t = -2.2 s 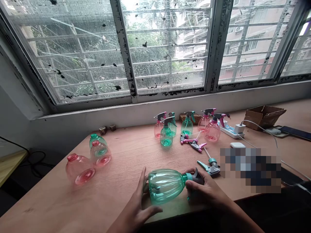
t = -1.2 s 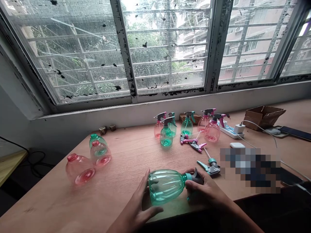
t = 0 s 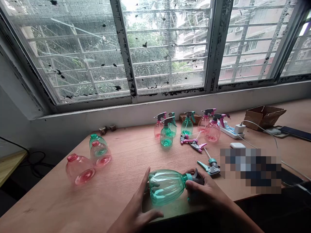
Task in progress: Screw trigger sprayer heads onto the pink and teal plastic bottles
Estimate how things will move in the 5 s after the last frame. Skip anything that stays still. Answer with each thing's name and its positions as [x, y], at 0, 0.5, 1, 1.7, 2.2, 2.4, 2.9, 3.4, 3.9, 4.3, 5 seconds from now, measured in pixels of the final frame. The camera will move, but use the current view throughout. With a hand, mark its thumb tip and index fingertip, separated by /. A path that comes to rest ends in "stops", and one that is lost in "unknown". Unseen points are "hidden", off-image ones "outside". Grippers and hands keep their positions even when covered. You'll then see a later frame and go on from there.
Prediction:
left hand: [160, 213]/[149, 169] [160, 211]/[147, 169] [159, 206]/[149, 168] [159, 206]/[149, 169] [159, 206]/[148, 169] [160, 210]/[148, 170] [160, 209]/[149, 170] [160, 208]/[150, 170] [159, 206]/[150, 170] stops

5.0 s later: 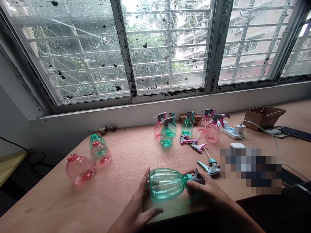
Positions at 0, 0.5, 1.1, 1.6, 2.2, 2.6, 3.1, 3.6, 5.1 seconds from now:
left hand: [159, 206]/[149, 169] [161, 207]/[149, 168] [159, 208]/[149, 170] [159, 207]/[150, 170] [158, 203]/[150, 168] stops

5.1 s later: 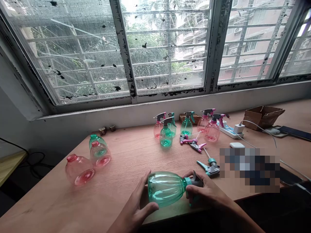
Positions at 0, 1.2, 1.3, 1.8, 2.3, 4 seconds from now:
teal bottle with trigger sprayer: [167, 188] [157, 177] [140, 172] [141, 154] hidden [148, 133]
pink plastic bottle: [101, 155] [101, 155] [101, 155] [101, 155] [101, 155] [151, 183]
left hand: [156, 202]/[150, 171] [151, 187]/[149, 169] [143, 181]/[134, 168] [143, 160]/[138, 152] unknown
right hand: [185, 187]/[183, 180] [192, 179]/[180, 176] [191, 172]/[180, 176] [183, 183]/[180, 186] [183, 183]/[180, 187] unknown

